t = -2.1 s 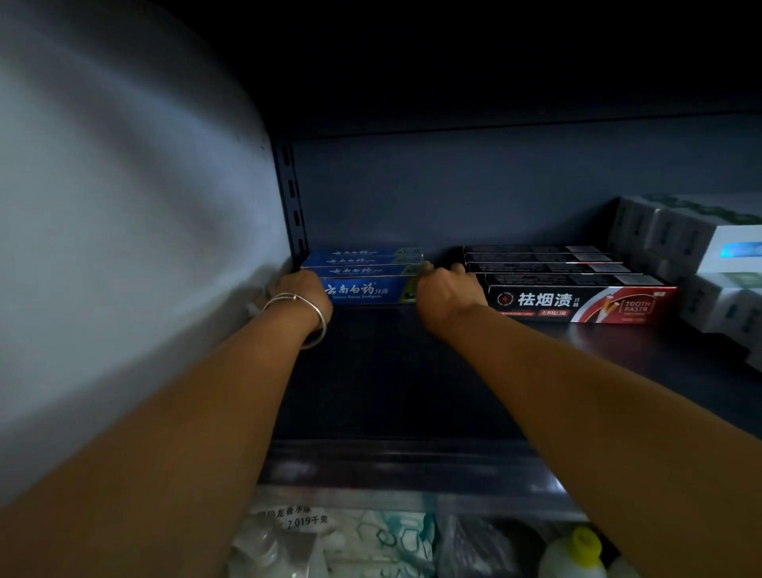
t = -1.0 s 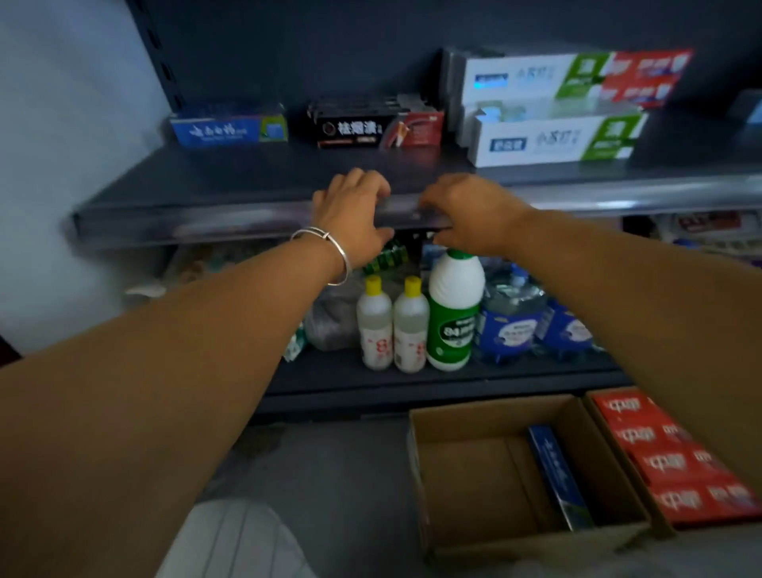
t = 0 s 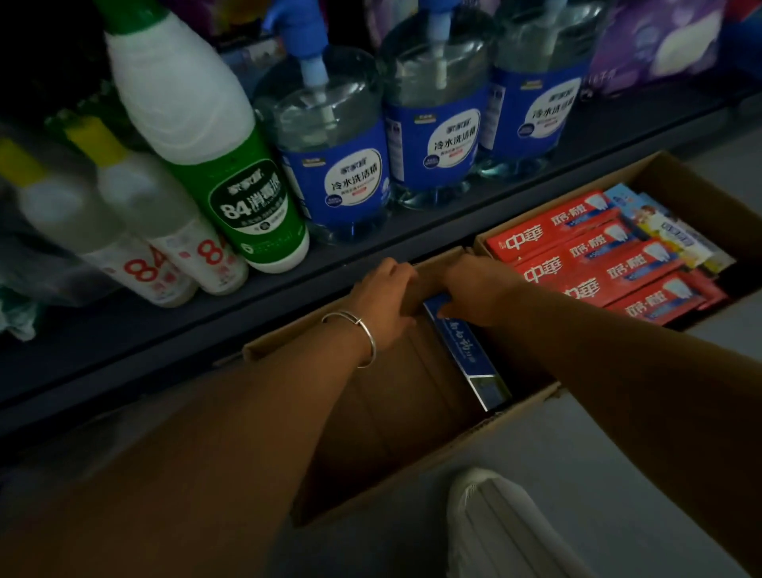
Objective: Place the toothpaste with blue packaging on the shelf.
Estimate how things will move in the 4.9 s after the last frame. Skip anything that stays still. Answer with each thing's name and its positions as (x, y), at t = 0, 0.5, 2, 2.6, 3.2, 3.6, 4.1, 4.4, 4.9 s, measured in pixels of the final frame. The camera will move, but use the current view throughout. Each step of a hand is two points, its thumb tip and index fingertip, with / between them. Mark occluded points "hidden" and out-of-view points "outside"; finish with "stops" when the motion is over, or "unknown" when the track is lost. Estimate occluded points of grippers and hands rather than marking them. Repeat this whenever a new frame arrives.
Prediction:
blue and green toothpaste box: (467, 353) (466, 353) (204, 305) hidden hidden hidden hidden hidden hidden
left hand: (415, 318)/(416, 275) (419, 322)/(422, 291) (90, 245)/(110, 222) unknown
right hand: (434, 310)/(432, 291) (430, 309)/(436, 306) (86, 201)/(154, 166) unknown

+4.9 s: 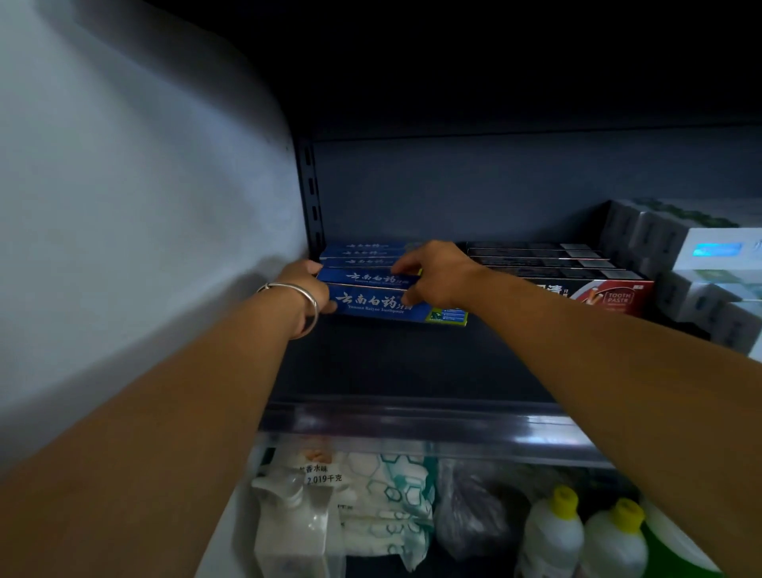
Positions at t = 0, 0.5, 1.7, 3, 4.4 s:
blue and green toothpaste box: (391, 298) (386, 313) (383, 294) (381, 295) (378, 307)
left hand: (335, 307)/(323, 271) (324, 317)/(316, 287) (323, 291)/(321, 289) (314, 290)/(317, 262) (305, 279)/(304, 282)
right hand: (401, 299)/(393, 266) (439, 307)/(444, 300) (443, 274)/(443, 273) (448, 287)/(437, 274) (452, 274)/(443, 272)

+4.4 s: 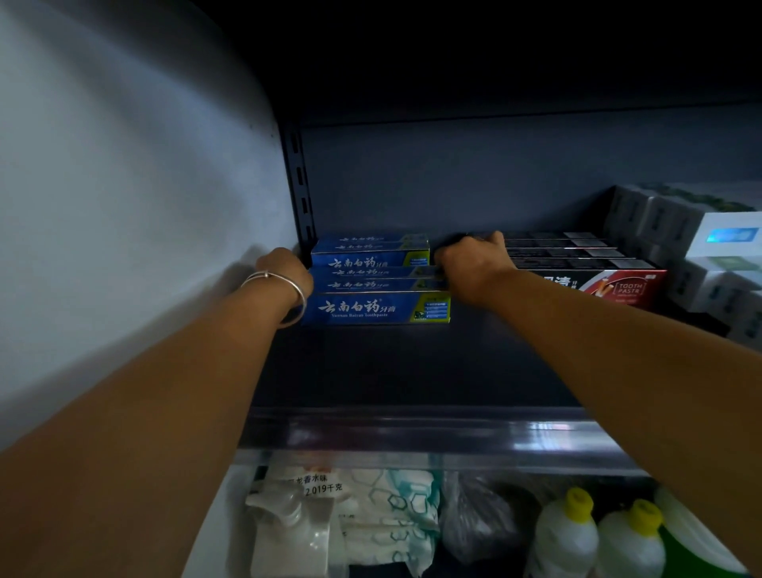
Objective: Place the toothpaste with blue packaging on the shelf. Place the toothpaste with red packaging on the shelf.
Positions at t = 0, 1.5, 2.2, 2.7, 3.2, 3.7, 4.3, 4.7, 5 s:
blue and green toothpaste box: (375, 274) (374, 269) (379, 276) (389, 282) (389, 282) (389, 282) hidden hidden hidden
left hand: (297, 277)/(295, 281) (322, 239)/(316, 250) unknown
right hand: (454, 268)/(444, 266) (441, 258)/(432, 250) (443, 279)/(445, 284) (473, 283)/(448, 271) (578, 374)/(542, 321) outside outside outside outside

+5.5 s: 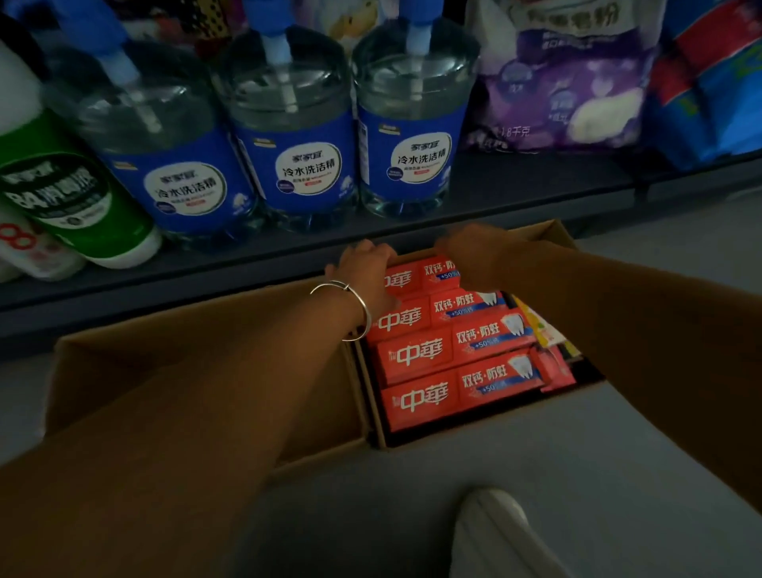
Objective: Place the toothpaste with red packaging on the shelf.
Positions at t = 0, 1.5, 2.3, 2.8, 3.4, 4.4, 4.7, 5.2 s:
red toothpaste box: (425, 274) (481, 263) (467, 254) (463, 208) outside hidden outside outside
red toothpaste box: (435, 313) (441, 312) (430, 323) (420, 293) (371, 168) hidden hidden outside
left hand: (402, 301)/(397, 254) (425, 307)/(412, 275) (418, 332)/(412, 296) (405, 300)/(407, 256) (319, 179)/(340, 110) unknown
right hand: (455, 277)/(440, 255) (519, 277)/(509, 237) (492, 281)/(486, 225) (496, 248)/(498, 186) outside unknown

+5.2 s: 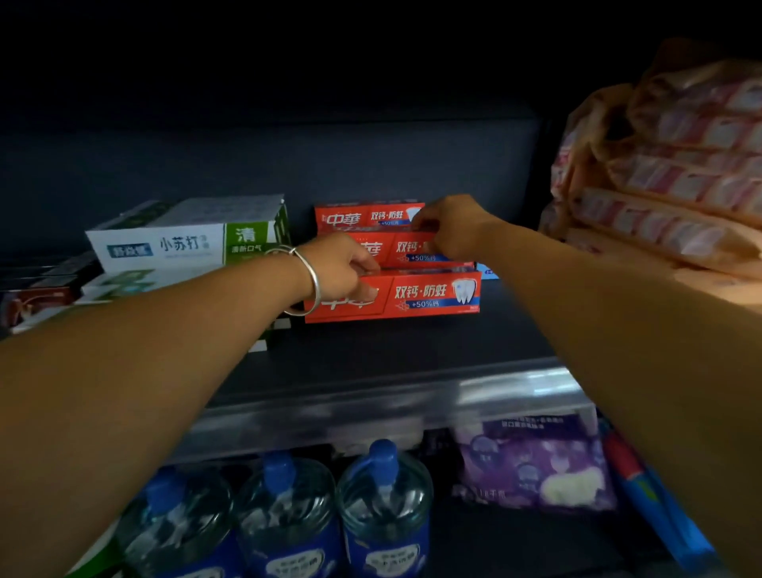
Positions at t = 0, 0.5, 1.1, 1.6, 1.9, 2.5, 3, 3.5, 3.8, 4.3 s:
red toothpaste box: (399, 250) (391, 252) (382, 247) (375, 244) (373, 243) (378, 235) stops
red toothpaste box: (393, 296) (384, 288) (382, 281) (376, 276) (374, 274) (375, 262) (375, 258) stops
left hand: (377, 297)/(380, 268) (371, 287)/(374, 259) (370, 281)/(371, 256) (364, 278)/(368, 252) (360, 276)/(365, 251) (365, 265)/(367, 239) (363, 261)/(364, 236) (366, 257)/(366, 232) (362, 259)/(363, 227) (403, 286)/(393, 253)
right hand: (423, 246)/(414, 221) (414, 247)/(410, 227) (407, 244)/(404, 225) (393, 227)/(395, 218) (397, 225)/(399, 215) (413, 229)/(422, 217) (426, 245)/(428, 230) (429, 242)/(434, 228) (434, 235)/(438, 224) (449, 279)/(440, 256)

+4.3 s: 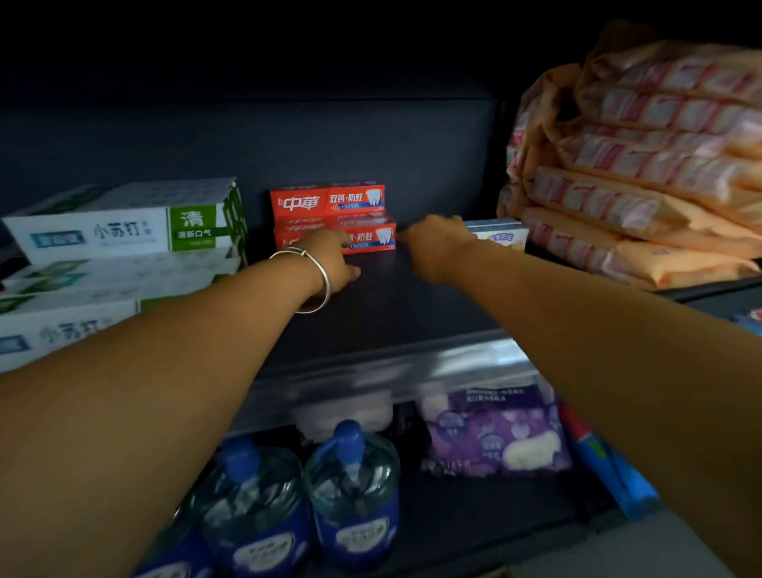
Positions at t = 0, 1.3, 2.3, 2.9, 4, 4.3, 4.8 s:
left hand: (361, 266)/(350, 234) outside outside outside outside outside outside
right hand: (408, 258)/(398, 236) outside outside outside outside outside outside/(470, 499)

